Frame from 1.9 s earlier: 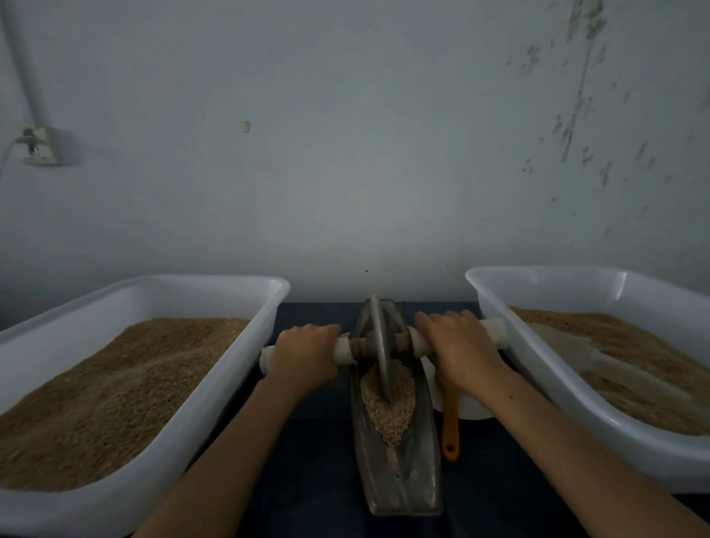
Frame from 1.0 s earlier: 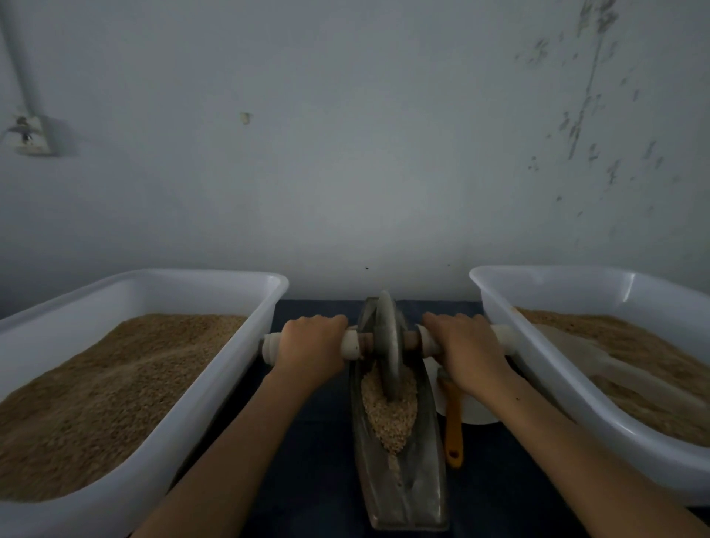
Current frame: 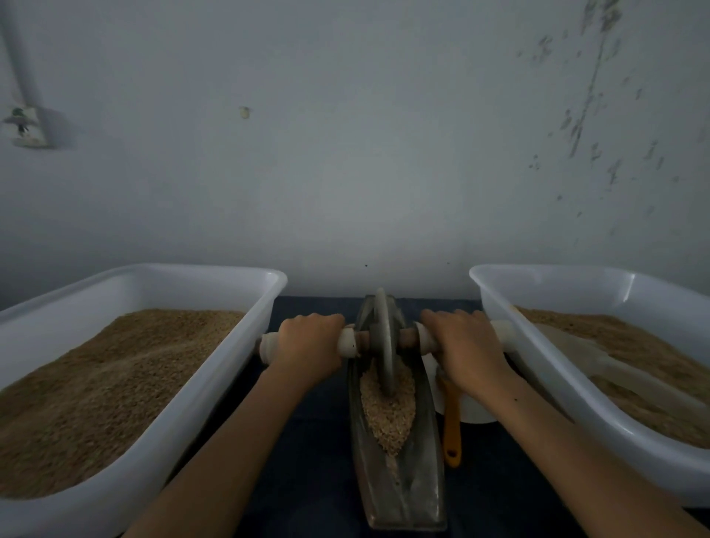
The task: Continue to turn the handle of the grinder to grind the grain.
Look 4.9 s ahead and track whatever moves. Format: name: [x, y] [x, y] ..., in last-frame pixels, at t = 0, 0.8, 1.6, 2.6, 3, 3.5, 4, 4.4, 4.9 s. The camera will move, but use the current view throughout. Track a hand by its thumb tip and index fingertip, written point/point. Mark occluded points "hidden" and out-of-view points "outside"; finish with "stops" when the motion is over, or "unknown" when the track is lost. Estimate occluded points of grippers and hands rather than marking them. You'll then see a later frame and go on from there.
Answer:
metal grinding wheel with axle handles: [385, 339] [388, 343] [389, 353] [388, 356] [387, 339] [388, 359] [386, 339] [392, 354] [387, 342]
left hand: [343, 341]/[339, 329] [342, 345]/[340, 332] [335, 376]/[333, 359] [336, 378]/[335, 358] [341, 337]/[339, 322] [332, 385]/[337, 369] [343, 335]/[339, 325] [345, 367]/[347, 344] [348, 339]/[344, 326]
right hand: [432, 339]/[424, 332] [436, 355]/[427, 342] [440, 364]/[427, 360] [439, 373]/[432, 362] [431, 350]/[421, 333] [442, 378]/[438, 365] [435, 346]/[430, 336] [436, 370]/[431, 362] [430, 339]/[424, 334]

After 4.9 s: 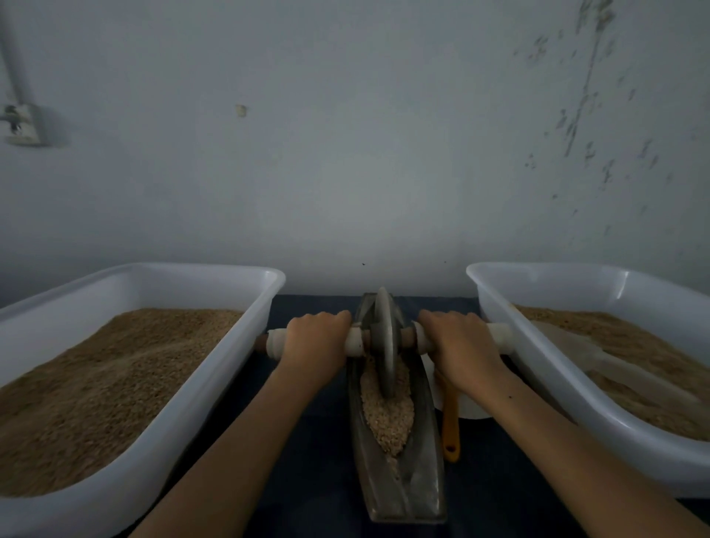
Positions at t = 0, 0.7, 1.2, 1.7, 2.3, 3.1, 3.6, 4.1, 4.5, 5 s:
metal grinding wheel with axle handles: [386, 339] [388, 349] [383, 346] [387, 342] [388, 357] [386, 346] [383, 343] [386, 348] [386, 349] [381, 340]
left hand: [347, 337]/[343, 324] [336, 374]/[335, 337] [330, 369]/[327, 342] [333, 358]/[333, 338] [328, 379]/[328, 364] [329, 370]/[330, 343] [330, 366]/[330, 343] [329, 374]/[328, 348] [328, 373]/[328, 348] [327, 363]/[326, 340]
right hand: [429, 336]/[423, 331] [424, 365]/[432, 352] [429, 351]/[430, 343] [434, 349]/[432, 342] [441, 376]/[438, 366] [437, 363]/[428, 348] [435, 349]/[429, 341] [437, 364]/[436, 352] [440, 360]/[437, 353] [433, 345]/[425, 331]

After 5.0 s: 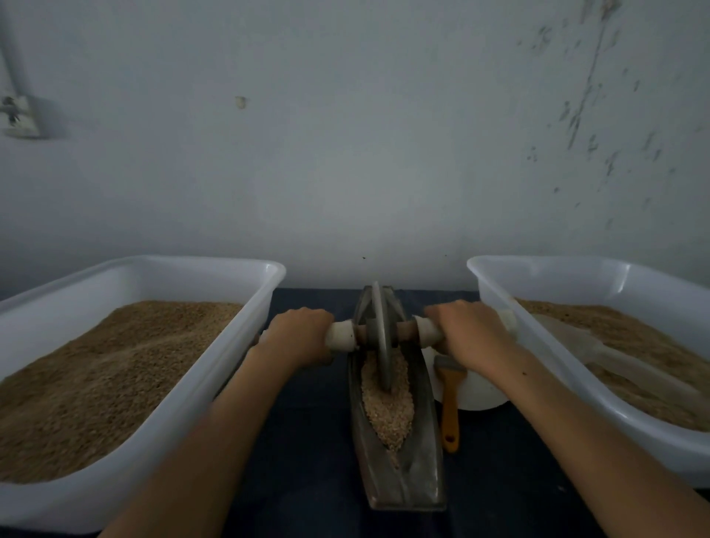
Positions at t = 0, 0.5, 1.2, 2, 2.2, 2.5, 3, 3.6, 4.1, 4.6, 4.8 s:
metal grinding wheel with axle handles: [382, 333] [385, 337] [384, 345] [384, 343] [383, 344] [384, 327] [385, 346] [386, 335] [385, 341] [385, 337] [386, 347]
left hand: [328, 355]/[326, 333] [327, 358]/[326, 334] [325, 374]/[323, 352] [326, 371]/[324, 344] [325, 375]/[323, 352] [329, 338]/[325, 319] [324, 376]/[322, 350] [328, 348]/[326, 327] [328, 367]/[326, 344] [329, 357]/[326, 334] [328, 372]/[325, 350]
right hand: [433, 337]/[426, 324] [438, 342]/[431, 336] [440, 359]/[431, 345] [440, 351]/[435, 342] [439, 353]/[432, 343] [435, 336]/[432, 325] [441, 354]/[438, 345] [438, 338]/[434, 336] [440, 346]/[436, 343] [437, 347]/[434, 336] [441, 362]/[436, 349]

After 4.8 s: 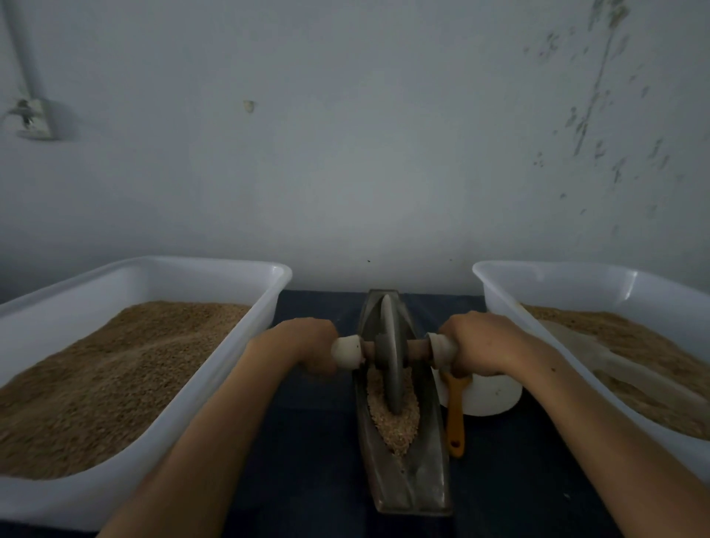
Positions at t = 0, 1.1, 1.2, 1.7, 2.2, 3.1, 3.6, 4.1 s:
metal grinding wheel with axle handles: [392, 351] [394, 348] [394, 341] [389, 346] [389, 337] [392, 337] [391, 349] [389, 334]
left hand: [333, 375]/[331, 353] [336, 370]/[332, 345] [336, 356]/[333, 335] [332, 371]/[330, 345] [335, 351]/[333, 332] [335, 345]/[334, 329] [331, 375]/[330, 351] [337, 349]/[334, 330]
right hand: [447, 367]/[442, 354] [451, 364]/[449, 357] [446, 354]/[444, 348] [446, 357]/[441, 347] [439, 338]/[438, 336] [444, 345]/[441, 338] [446, 362]/[444, 353] [439, 342]/[437, 328]

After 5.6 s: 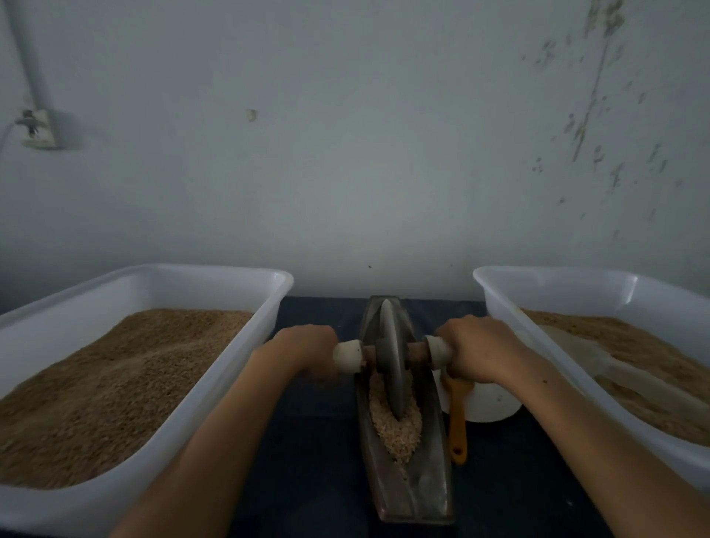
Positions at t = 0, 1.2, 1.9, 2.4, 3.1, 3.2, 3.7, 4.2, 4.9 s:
left hand: [336, 381]/[331, 359] [338, 346]/[335, 332] [334, 369]/[332, 346] [333, 372]/[331, 349] [338, 339]/[337, 326] [335, 348]/[335, 331] [334, 369]/[335, 347] [335, 365]/[335, 344] [340, 342]/[341, 328]
right hand: [446, 361]/[440, 354] [438, 337]/[439, 335] [443, 351]/[442, 346] [451, 375]/[453, 367] [442, 345]/[444, 344] [445, 349]/[445, 346] [451, 362]/[451, 359] [447, 353]/[445, 348] [443, 338]/[443, 340]

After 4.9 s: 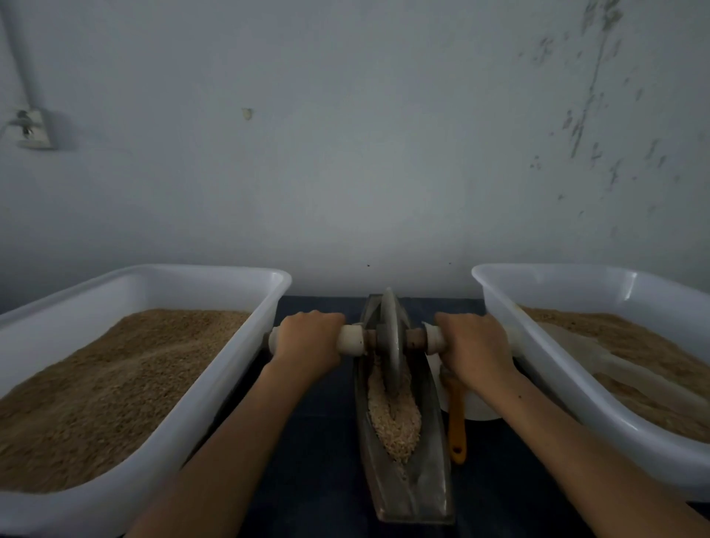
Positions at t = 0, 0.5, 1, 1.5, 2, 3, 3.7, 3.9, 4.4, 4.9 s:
metal grinding wheel with axle handles: [392, 339] [396, 356] [389, 340] [393, 356] [388, 341] [389, 347] [389, 340] [390, 348] stops
left hand: [338, 342]/[339, 327] [335, 377]/[334, 350] [341, 344]/[339, 330] [337, 379]/[335, 352] [335, 350]/[335, 334] [333, 369]/[330, 344] [337, 353]/[332, 335] [334, 373]/[330, 349] [333, 367]/[331, 345] [332, 377]/[329, 351]
right hand: [441, 336]/[441, 339] [450, 375]/[451, 365] [433, 333]/[431, 332] [446, 376]/[446, 364] [436, 333]/[433, 335] [440, 348]/[437, 343] [435, 341]/[435, 335] [443, 354]/[438, 347] stops

